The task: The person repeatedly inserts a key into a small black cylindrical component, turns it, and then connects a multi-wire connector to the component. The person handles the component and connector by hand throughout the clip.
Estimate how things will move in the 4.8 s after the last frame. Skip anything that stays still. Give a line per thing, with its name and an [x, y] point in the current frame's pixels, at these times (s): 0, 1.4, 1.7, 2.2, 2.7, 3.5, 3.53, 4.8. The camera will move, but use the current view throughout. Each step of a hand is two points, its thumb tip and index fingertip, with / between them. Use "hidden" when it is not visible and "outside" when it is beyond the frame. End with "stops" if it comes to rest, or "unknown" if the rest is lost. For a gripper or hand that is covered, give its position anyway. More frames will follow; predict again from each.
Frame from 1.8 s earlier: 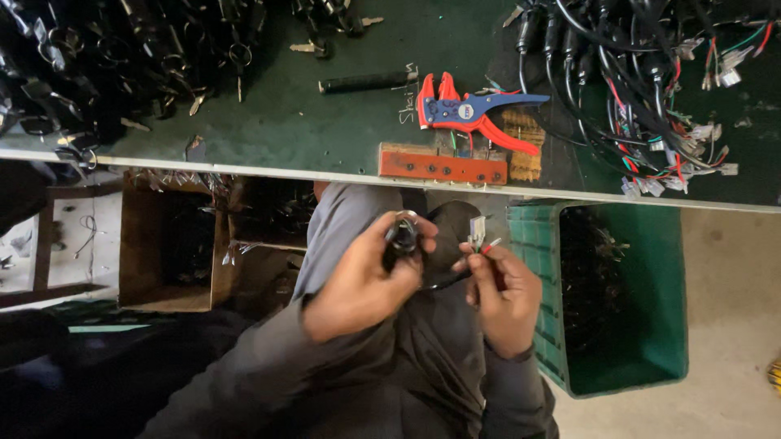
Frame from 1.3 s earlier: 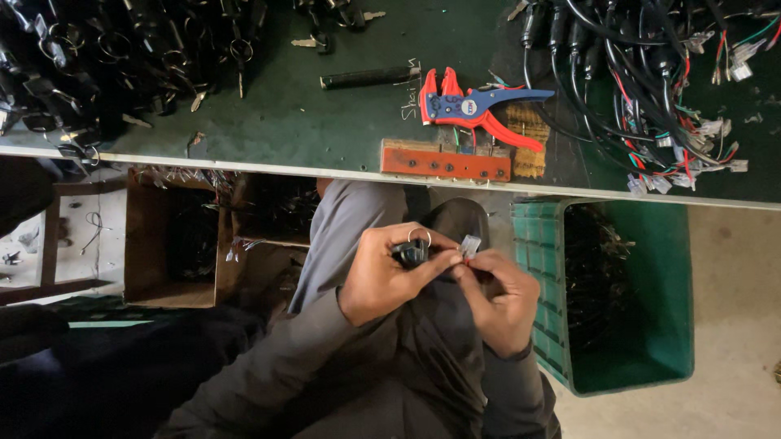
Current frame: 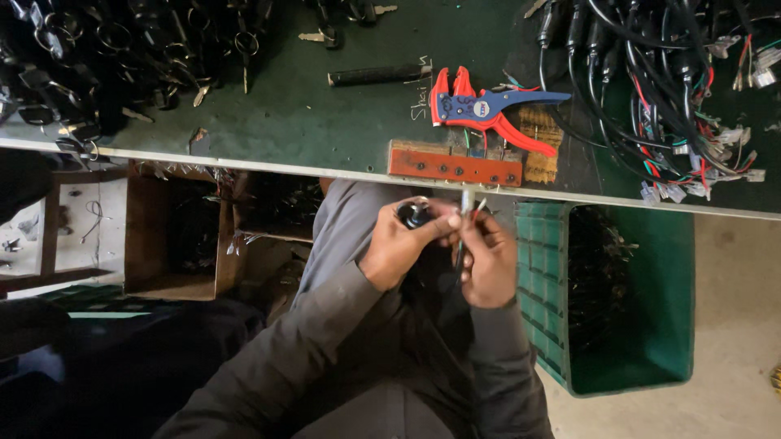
black ignition switch with keys and cable: [414, 216] [408, 206] [409, 200] [408, 197] [417, 203] [417, 204] [416, 206] [470, 363]
left hand: [453, 218]/[454, 213] [448, 205]/[448, 207] [445, 200]/[445, 194] [446, 189]/[447, 193] [451, 199]/[453, 209] [450, 198]/[452, 207] [450, 198]/[453, 207] [471, 375]/[505, 355]
right hand: [467, 221]/[458, 219] [479, 209]/[486, 211] [461, 200]/[472, 212] [479, 200]/[483, 193] [477, 211]/[485, 211] [496, 202]/[503, 197] [496, 203]/[501, 199] [465, 198]/[461, 200]

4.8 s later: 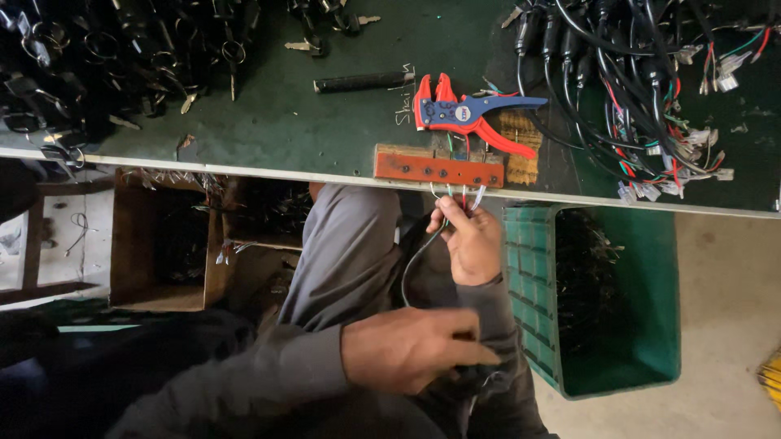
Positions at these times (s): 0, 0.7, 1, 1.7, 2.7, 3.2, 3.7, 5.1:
black ignition switch with keys and cable: [458, 360] [455, 278] [452, 279] [431, 263] [458, 265] [734, 278] hidden hidden
left hand: [457, 370]/[489, 348] [433, 289]/[442, 272] [432, 295]/[440, 276] [428, 285]/[452, 254] [443, 282]/[471, 251] [399, 148]/[403, 141] outside [450, 258]/[450, 242]
right hand: [449, 200]/[445, 203] [459, 305]/[457, 287] [454, 296]/[465, 282] [521, 285]/[526, 270] [477, 270]/[474, 278] [728, 261]/[723, 249] [526, 208]/[519, 202] [463, 268]/[462, 261]

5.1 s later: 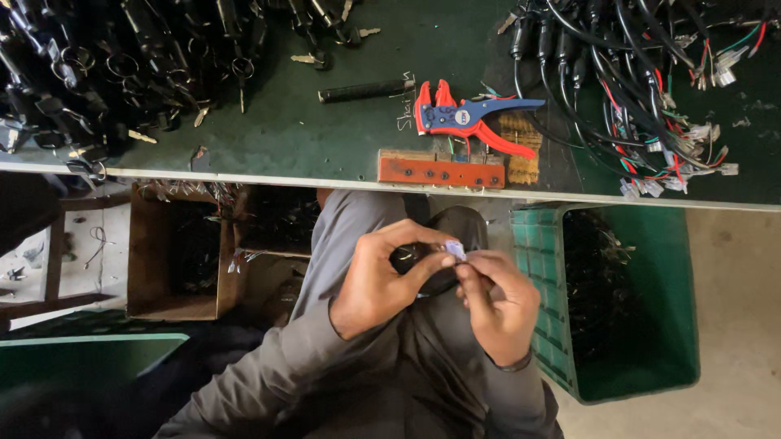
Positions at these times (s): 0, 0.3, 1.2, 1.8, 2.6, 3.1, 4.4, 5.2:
black ignition switch with keys and cable: [409, 259] [405, 267] [402, 261] [402, 243] [395, 215] [397, 209] [407, 212] [406, 207]
left hand: [450, 258]/[450, 242] [448, 280]/[459, 269] [446, 267]/[438, 267] [433, 238]/[437, 237] [426, 205]/[429, 203] [429, 200]/[431, 205] [440, 202]/[438, 219] [436, 197]/[439, 210]
right hand: [465, 270]/[464, 263] [469, 271]/[468, 261] [453, 288]/[456, 281] [449, 239]/[446, 238] [441, 200]/[446, 207] [449, 207]/[452, 202] [470, 204]/[472, 209] [453, 215]/[446, 215]

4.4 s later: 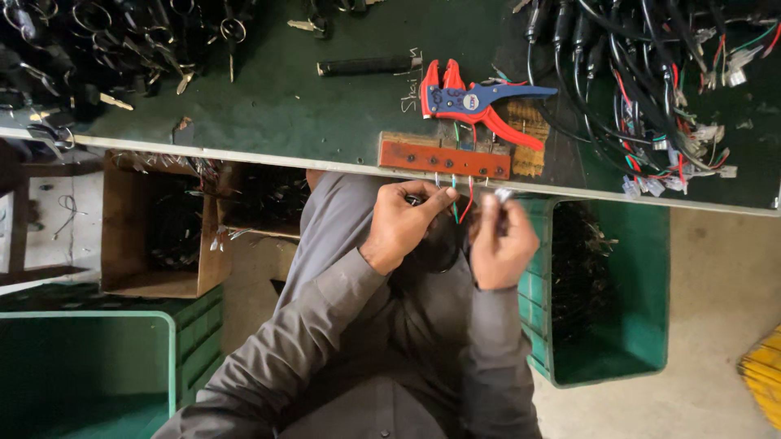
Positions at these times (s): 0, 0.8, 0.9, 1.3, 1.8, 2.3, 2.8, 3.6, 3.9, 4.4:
black ignition switch with keys and cable: [415, 200] [414, 194] [416, 194] [457, 308] [459, 265] [456, 265] [456, 264] [489, 279] [494, 301] [474, 315]
left hand: [451, 192]/[447, 209] [448, 186]/[448, 200] [451, 182]/[450, 194] [461, 322]/[480, 277] [455, 286]/[461, 264] [459, 292]/[462, 272] [461, 291]/[464, 263] [500, 313]/[513, 280] [502, 331]/[511, 310] [477, 349]/[490, 331]
right hand: [482, 196]/[482, 201] [463, 206]/[455, 205] [453, 204]/[447, 199] [455, 193]/[447, 193] [473, 288]/[471, 277] [489, 286]/[485, 267] [470, 279]/[483, 251] [563, 305]/[570, 295] [580, 358]/[576, 357] [518, 415]/[520, 407]

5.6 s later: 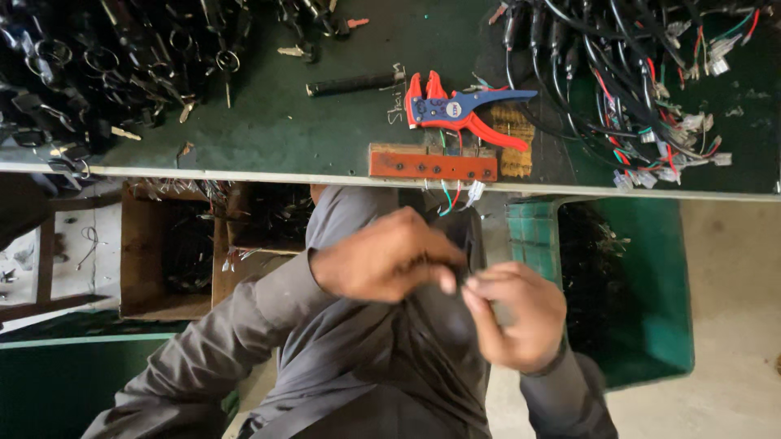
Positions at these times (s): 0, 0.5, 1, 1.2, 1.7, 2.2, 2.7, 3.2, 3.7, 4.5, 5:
black ignition switch with keys and cable: [449, 265] [462, 285] [481, 289] [494, 322] hidden hidden hidden hidden hidden hidden hidden
black ignition switch with keys and cable: hidden hidden hidden hidden hidden hidden [398, 315] [400, 246] [399, 261] [403, 260] [396, 247]
left hand: [455, 296]/[471, 271] [460, 305]/[473, 278] [471, 307]/[490, 279] [491, 342]/[512, 296] [377, 81]/[369, 88] outside [393, 338]/[413, 301] [434, 251]/[437, 235] [440, 274]/[434, 257] [437, 266]/[433, 256] [430, 250]/[429, 250]
right hand: [478, 295]/[481, 284] [480, 308]/[491, 300] [492, 308]/[487, 305] [446, 339]/[449, 309] [665, 82]/[705, 44] [396, 290]/[388, 292] [587, 256]/[549, 236] [438, 286]/[422, 282] [464, 271]/[461, 264] [449, 279]/[454, 272] [441, 250]/[439, 252]

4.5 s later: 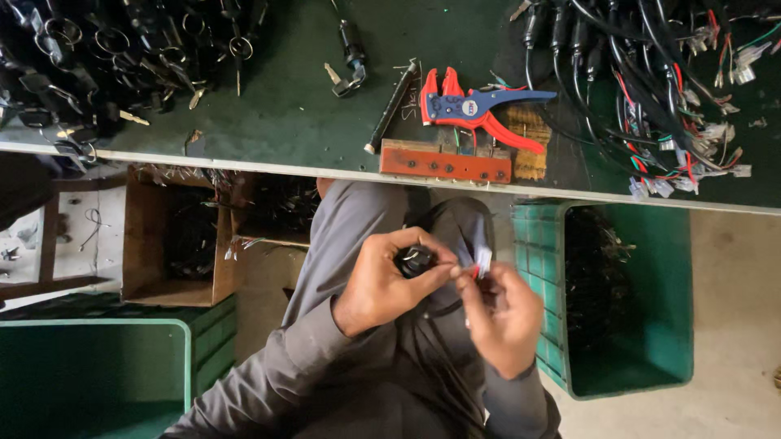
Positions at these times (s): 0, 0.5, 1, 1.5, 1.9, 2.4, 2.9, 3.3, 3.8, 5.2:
black ignition switch with keys and cable: [415, 260] [407, 245] [403, 219] [403, 213] [404, 203] [426, 195] [431, 200] [416, 213] [416, 211] [458, 309]
left hand: [449, 268]/[446, 257] [443, 250]/[441, 249] [440, 217]/[439, 215] [434, 202]/[434, 204] [433, 191]/[429, 191] [465, 185]/[458, 176] [464, 195]/[460, 187] [447, 203]/[446, 214] [446, 200]/[445, 212] [452, 307]/[472, 262]
right hand: [461, 281]/[466, 273] [452, 250]/[450, 251] [458, 215]/[463, 218] [456, 201]/[465, 206] [467, 199]/[467, 195] [467, 203]/[473, 193] [474, 198]/[497, 189] [468, 200]/[472, 196] [478, 200]/[478, 192] [455, 206]/[450, 207]

